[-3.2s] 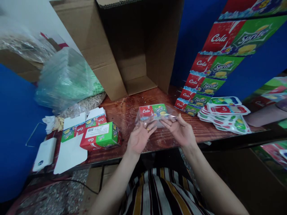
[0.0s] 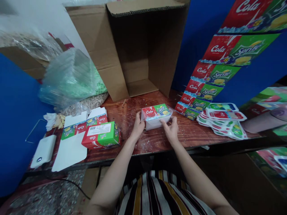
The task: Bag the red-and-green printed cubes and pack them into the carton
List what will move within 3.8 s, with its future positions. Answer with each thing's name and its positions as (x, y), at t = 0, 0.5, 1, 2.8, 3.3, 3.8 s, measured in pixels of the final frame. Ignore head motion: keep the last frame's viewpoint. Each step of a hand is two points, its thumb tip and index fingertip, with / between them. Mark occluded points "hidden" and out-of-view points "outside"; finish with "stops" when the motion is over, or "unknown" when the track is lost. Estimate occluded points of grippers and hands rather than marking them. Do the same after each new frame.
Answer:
red-and-green Cola/Sprite box in clear wrap: (156, 115) (161, 126) (162, 141) outside outside outside
left hand: (145, 118)/(143, 112) (147, 129)/(145, 123) (152, 135)/(147, 133) (178, 150)/(170, 144) (176, 150)/(168, 146) (170, 147)/(165, 143)
right hand: (161, 120)/(167, 117) (182, 123)/(173, 123) (180, 136)/(177, 138) unknown

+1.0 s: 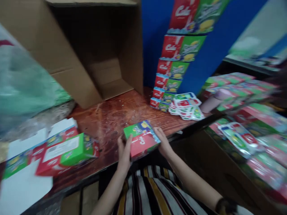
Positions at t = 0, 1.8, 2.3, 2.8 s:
red-and-green Cola/Sprite box in clear wrap: (142, 139) outside outside outside
left hand: (129, 136)/(125, 134) (154, 144)/(148, 140) (153, 144)/(148, 141) (147, 143)/(143, 140)
right hand: (154, 130)/(153, 132) outside unknown

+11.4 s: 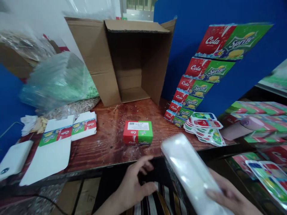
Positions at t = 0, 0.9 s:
left hand: (153, 184)/(151, 162) (109, 148)/(108, 142)

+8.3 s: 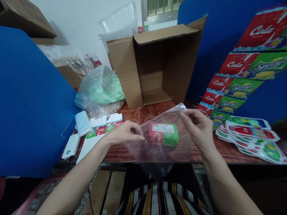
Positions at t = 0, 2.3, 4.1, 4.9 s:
single clear plastic bag: (159, 140) (171, 184) (170, 128) (168, 130)
left hand: (145, 139)/(143, 139) (153, 169)/(149, 171) unknown
right hand: (182, 116)/(181, 115) (164, 172)/(160, 171) (174, 124)/(172, 127) (176, 146)/(181, 135)

